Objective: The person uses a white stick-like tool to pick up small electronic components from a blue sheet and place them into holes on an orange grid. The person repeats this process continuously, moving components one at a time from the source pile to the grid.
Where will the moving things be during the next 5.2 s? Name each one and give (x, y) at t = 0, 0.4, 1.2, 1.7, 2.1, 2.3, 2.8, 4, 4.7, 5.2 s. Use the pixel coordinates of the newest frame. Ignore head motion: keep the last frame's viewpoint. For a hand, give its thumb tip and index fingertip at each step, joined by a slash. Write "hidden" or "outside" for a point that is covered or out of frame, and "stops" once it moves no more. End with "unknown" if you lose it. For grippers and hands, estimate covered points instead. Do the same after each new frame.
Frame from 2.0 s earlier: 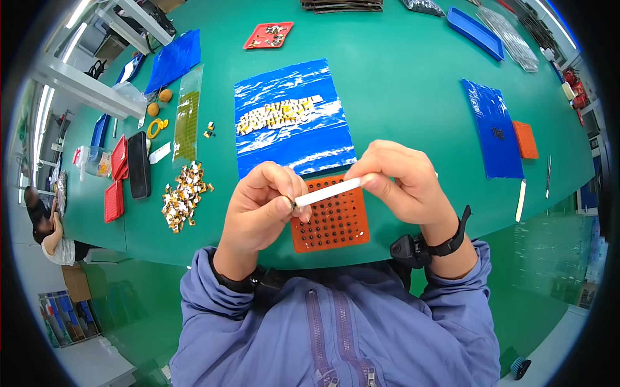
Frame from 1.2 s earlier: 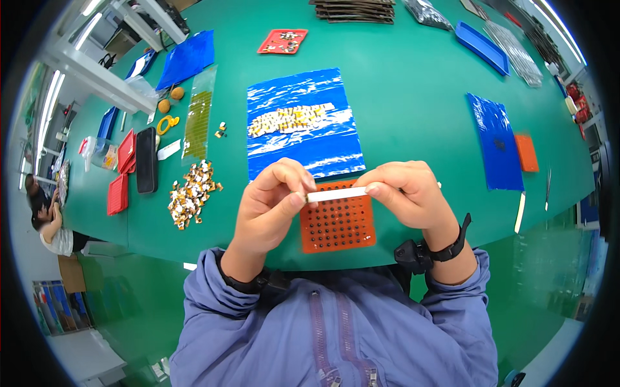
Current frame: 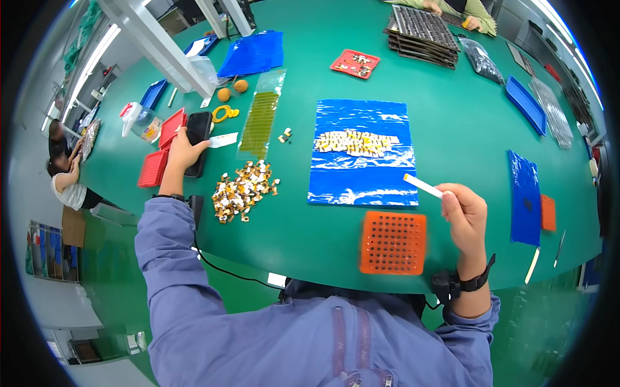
white stick-like tool: (433, 192) (432, 189) (440, 187) (442, 183) (440, 180) (439, 179) (449, 189) (441, 217) (411, 218) (408, 217)
small gold and black electronic component: hidden hidden hidden hidden (359, 174) (373, 184) (375, 168) (372, 200) (363, 222) (364, 220)
left hand: (207, 143)/(185, 128) (217, 136)/(197, 113) (383, 152)/(378, 143) (382, 147)/(372, 140) (353, 180)/(350, 174) (364, 192)/(364, 186) (372, 171)/(375, 169) (365, 198)/(367, 194) (360, 222)/(355, 213) (363, 217)/(356, 211)
right hand: (446, 192)/(437, 191) (445, 192)/(437, 188) (452, 190)/(446, 184) (454, 186)/(446, 181) (452, 185)/(448, 176) (451, 185)/(448, 178) (455, 194)/(456, 188) (434, 222)/(442, 211) (425, 222)/(428, 212) (425, 217)/(424, 211)

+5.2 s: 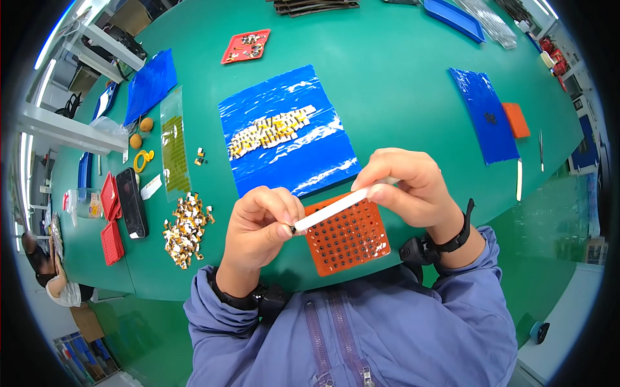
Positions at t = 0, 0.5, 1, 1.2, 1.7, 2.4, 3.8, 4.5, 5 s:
white stick-like tool: (344, 203) (344, 204) (346, 206) (344, 204) (339, 210) (338, 215) (410, 161) (400, 129) (394, 138)
left hand: (288, 229)/(280, 222) (287, 230)/(281, 226) (288, 226)/(284, 223) (286, 227)/(281, 222) (282, 229)/(279, 225) (286, 229)/(282, 225) (208, 206)/(206, 203) (287, 137)/(280, 129) (298, 135)/(289, 131)
right hand: (366, 195)/(362, 189) (361, 205)/(359, 193) (364, 205)/(360, 197) (359, 204)/(358, 195) (359, 207)/(356, 196) (358, 208)/(353, 203) (405, 156)/(408, 148) (406, 107)/(399, 115) (398, 121)/(392, 122)

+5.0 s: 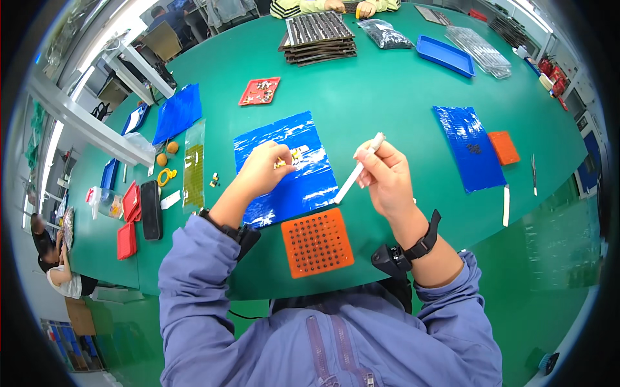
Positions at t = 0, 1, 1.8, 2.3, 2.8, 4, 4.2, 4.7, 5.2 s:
white stick-like tool: (359, 168) (316, 202) (313, 208) (315, 211) (320, 213) (339, 198) (360, 177) (347, 182) (357, 170)
small gold and black electronic component: (294, 163) (270, 219) (273, 224) (279, 222) (284, 223) (305, 210) (297, 202) hidden hidden
left hand: (295, 169)/(288, 165) (265, 214)/(262, 213) (270, 220)/(267, 219) (275, 220)/(274, 218) (280, 223)/(276, 219) (299, 212)/(298, 209) (291, 205)/(291, 202) (212, 222)/(207, 217) (286, 170)/(279, 164)
right hand: (362, 154)/(358, 155) (327, 201)/(325, 196) (326, 210)/(325, 202) (331, 213)/(330, 202) (333, 205)/(330, 207) (330, 201)/(342, 197) (353, 172)/(358, 172) (342, 176)/(343, 176) (354, 158)/(354, 161)

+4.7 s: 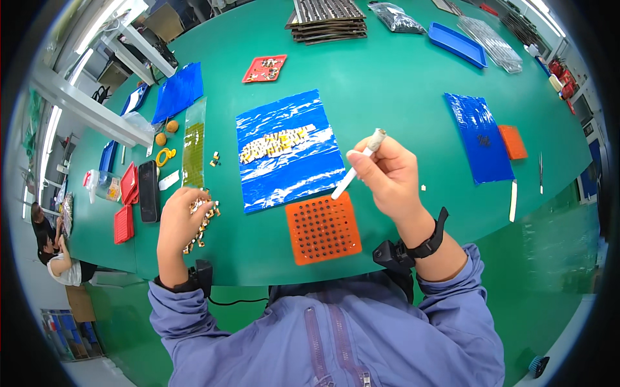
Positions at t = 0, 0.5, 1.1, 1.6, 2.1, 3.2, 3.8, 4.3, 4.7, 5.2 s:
white stick-like tool: (358, 164) (369, 151) (346, 174) (324, 195) (323, 195) (320, 202) (319, 204) (350, 196) (337, 207) (358, 179)
small gold and black electronic component: hidden hidden (280, 189) (276, 212) (279, 212) (280, 217) (276, 215) (290, 189) (299, 193) hidden
left hand: (211, 203)/(205, 198) (290, 149)/(282, 143) (274, 184)/(270, 181) (268, 207)/(267, 205) (275, 208)/(270, 207) (277, 215)/(273, 211) (274, 213)/(271, 211) (285, 192)/(281, 188) (291, 192)/(289, 189) (220, 197)/(217, 191)
right hand: (353, 157)/(354, 157) (366, 138)/(366, 142) (353, 174)/(354, 166) (340, 198)/(338, 186) (337, 190)/(334, 185) (336, 198)/(335, 189) (337, 200)/(335, 195) (334, 203)/(348, 197) (326, 212)/(343, 203) (349, 180)/(356, 178)

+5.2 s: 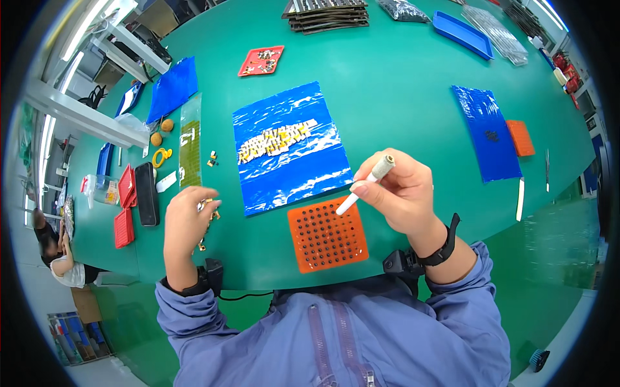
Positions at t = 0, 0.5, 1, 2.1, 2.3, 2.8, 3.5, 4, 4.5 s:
white stick-like tool: (365, 185) (366, 171) (361, 181) (334, 201) (333, 203) (332, 204) (331, 209) (359, 212) (350, 215)
small gold and black electronic component: hidden hidden (284, 185) (288, 223) (289, 226) (288, 225) (287, 225) (293, 195) (299, 193)
left hand: (219, 201)/(215, 194) (284, 148)/(278, 141) (279, 185)/(275, 177) (281, 221)/(277, 217) (282, 223)/(278, 219) unknown
right hand: (355, 187)/(363, 184) (357, 169)/(365, 170) (362, 184)/(364, 175) (347, 193)/(344, 187) (347, 201)/(346, 192) (345, 204)/(344, 195) (346, 206)/(347, 201) (344, 225)/(355, 213) (340, 225)/(356, 212)

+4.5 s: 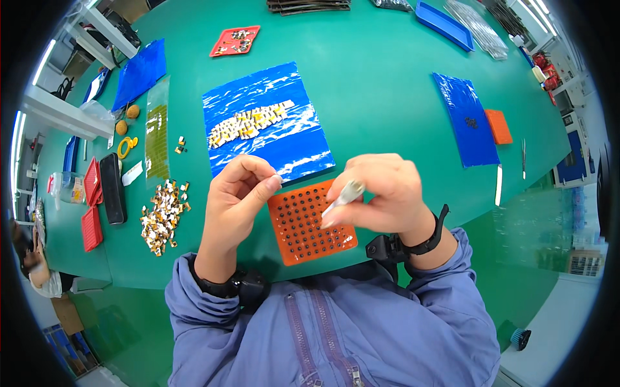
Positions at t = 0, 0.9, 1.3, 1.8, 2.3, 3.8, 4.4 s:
white stick-like tool: (340, 201) (360, 144) (364, 151) (319, 182) (315, 187) (313, 196) (309, 200)
small gold and black electronic component: hidden hidden (257, 131) (260, 207) (264, 216) (264, 222) (264, 223)
left hand: (275, 181)/(271, 176) (250, 134)/(242, 129) (255, 138)/(247, 138) (250, 205)/(246, 201) (259, 214)/(255, 210) (259, 221)/(253, 214) (262, 225)/(255, 215)
right hand: (328, 212)/(346, 198) (355, 138)/(360, 141) (359, 148)/(363, 148) (336, 184)/(331, 172) (333, 186)/(327, 178) (325, 193)/(326, 180) (327, 193)/(326, 186)

